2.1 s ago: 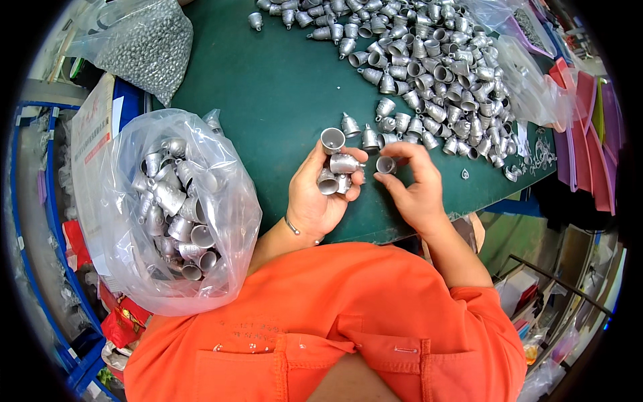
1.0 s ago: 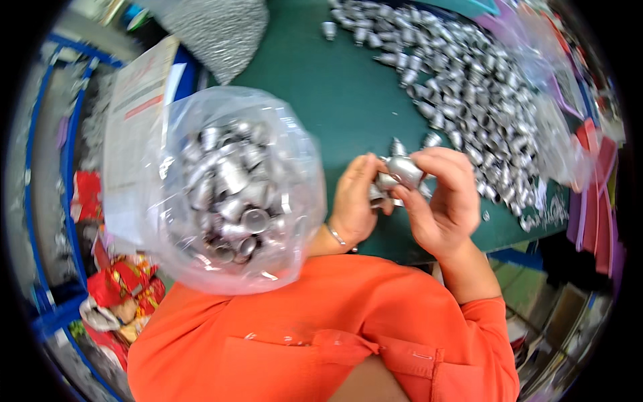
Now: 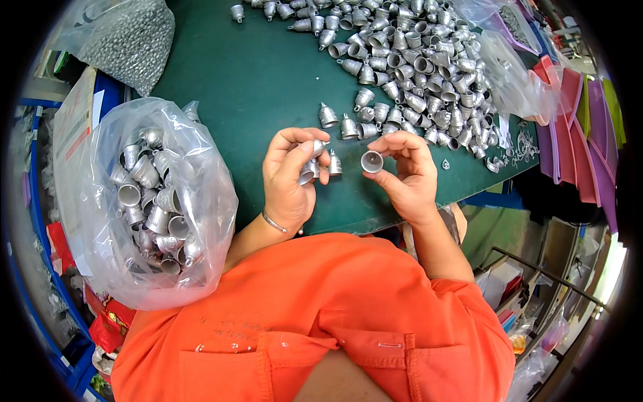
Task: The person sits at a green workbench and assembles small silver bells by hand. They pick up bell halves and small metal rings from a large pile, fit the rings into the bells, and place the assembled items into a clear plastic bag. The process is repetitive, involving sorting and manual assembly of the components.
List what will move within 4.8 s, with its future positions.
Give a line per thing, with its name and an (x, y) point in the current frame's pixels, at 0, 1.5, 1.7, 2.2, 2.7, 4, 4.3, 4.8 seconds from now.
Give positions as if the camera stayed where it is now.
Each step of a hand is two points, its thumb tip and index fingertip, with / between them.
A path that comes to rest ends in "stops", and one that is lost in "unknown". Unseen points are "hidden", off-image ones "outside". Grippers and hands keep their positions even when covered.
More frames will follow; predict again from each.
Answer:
bunch of silver bells: (310, 165) (312, 157) (336, 172) (313, 163) (316, 159) stops
silver bell: (372, 162) (364, 158) (360, 161) (319, 145) hidden hidden hidden hidden
silver bell: (349, 128) (349, 128) (349, 128) (348, 131) (366, 141) hidden hidden hidden
silver bell: (328, 116) (328, 116) (328, 116) (328, 116) (328, 116) (344, 121) (362, 121) hidden
left hand: (304, 141)/(309, 137) (336, 159)/(328, 143) (358, 179)/(355, 150) (300, 137)/(309, 133) (320, 148)/(316, 139) (299, 132)/(308, 134) (302, 134)/(309, 136) (304, 135)/(309, 138)
right hand: (368, 172)/(384, 137) (374, 154)/(365, 145) (378, 144)/(364, 161) (364, 143)/(349, 129) (364, 159)/(364, 130) (344, 133)/(341, 110) (380, 116)/(356, 102) (412, 117)/(412, 114)

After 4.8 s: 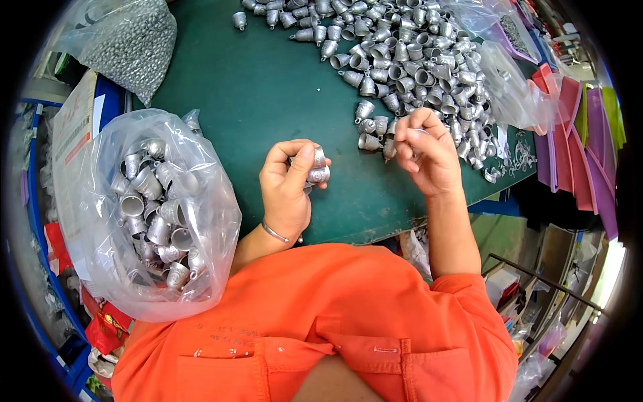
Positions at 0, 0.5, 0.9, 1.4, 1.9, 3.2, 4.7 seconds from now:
bunch of silver bells: (316, 169) (317, 169) (317, 169) (318, 170) hidden (363, 219) hidden
silver bell: (369, 142) (368, 151) (380, 153) (389, 163) hidden hidden hidden
silver bell: (390, 149) (396, 153) (395, 165) (394, 179) hidden hidden hidden
silver bell: hidden hidden hidden hidden hidden (409, 146) (393, 164)
right hand: (412, 131)/(412, 127) (369, 165)/(389, 133) (396, 145)/(377, 129) (401, 146)/(385, 158) (382, 158)/(392, 143) (370, 179)/(348, 184) (388, 177)/(394, 151)

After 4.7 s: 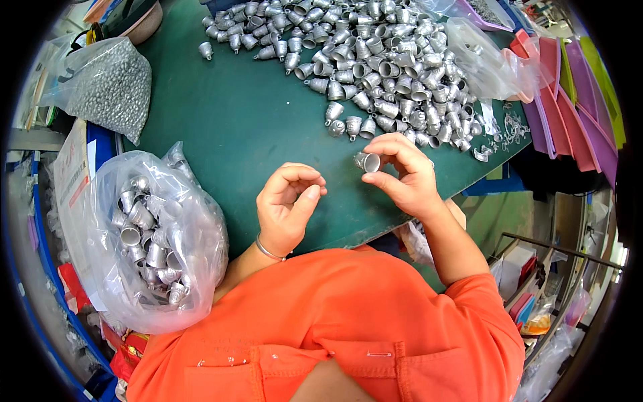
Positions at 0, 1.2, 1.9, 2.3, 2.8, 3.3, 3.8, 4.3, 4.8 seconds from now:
silver bell: (368, 162) (309, 175) (314, 175) (306, 175) (306, 174) (307, 173) (302, 193) (291, 196) (289, 191)
silver bell: (369, 128) (360, 155) (372, 152) (517, 56) hidden hidden hidden hidden hidden
silver bell: (354, 126) (354, 126) (354, 126) (354, 126) (355, 132) (358, 140) (326, 183) (296, 180) (305, 184)
silver bell: (337, 128) (337, 128) (337, 128) (337, 128) (337, 128) (337, 128) (337, 128) (336, 139) (353, 147)
left hand: (314, 187)/(315, 176) (303, 179)/(305, 157) (307, 179)/(309, 157) (298, 178)/(301, 157) (300, 178)/(303, 158) (301, 177)/(305, 158) (335, 191)/(325, 164) (277, 159)/(295, 168) (325, 180)/(314, 158)
right hand: (368, 176)/(368, 149) (363, 164)/(370, 133) (386, 135)/(360, 162) (510, 53)/(525, 45) (351, 116)/(360, 109) (358, 153)/(373, 119) (340, 162)/(333, 182) (339, 144)/(339, 129) (365, 134)/(344, 142)

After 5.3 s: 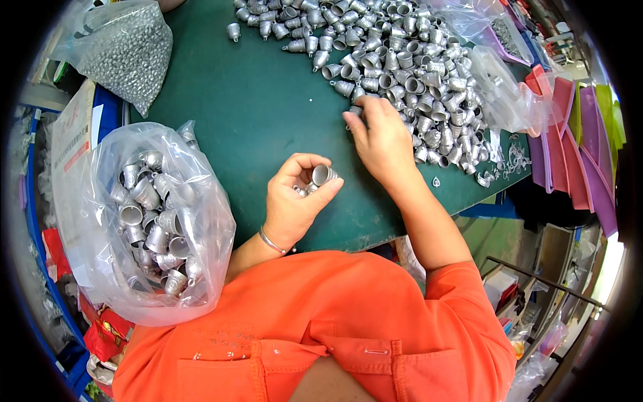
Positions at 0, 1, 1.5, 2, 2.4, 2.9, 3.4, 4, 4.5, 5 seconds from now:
silver bell: (355, 113) (333, 177) (325, 176) hidden hidden hidden hidden hidden hidden hidden
silver bell: hidden (358, 97) (355, 98) (356, 149) (344, 166) (343, 168) (345, 161) (321, 180) hidden hidden
silver bell: hidden (317, 102) (317, 102) (317, 102) (317, 102) (317, 102) (317, 102) (325, 111) (356, 142) (337, 163)
left hand: (335, 181)/(327, 163) (341, 185)/(331, 169) (328, 181)/(325, 167) (333, 178)/(326, 166) (338, 181)/(333, 159) (339, 183)/(336, 165) (336, 176)/(336, 165) (306, 162)/(322, 170) (325, 174)/(319, 164) (321, 165)/(334, 167)
right hand: (352, 117)/(364, 109) (349, 155)/(337, 174) (357, 109)/(361, 94) (373, 134)/(352, 138) (357, 146)/(347, 157) (354, 154)/(355, 159) (349, 169)/(361, 159) (330, 122)/(323, 102) (371, 124)/(348, 132) (359, 145)/(343, 159)

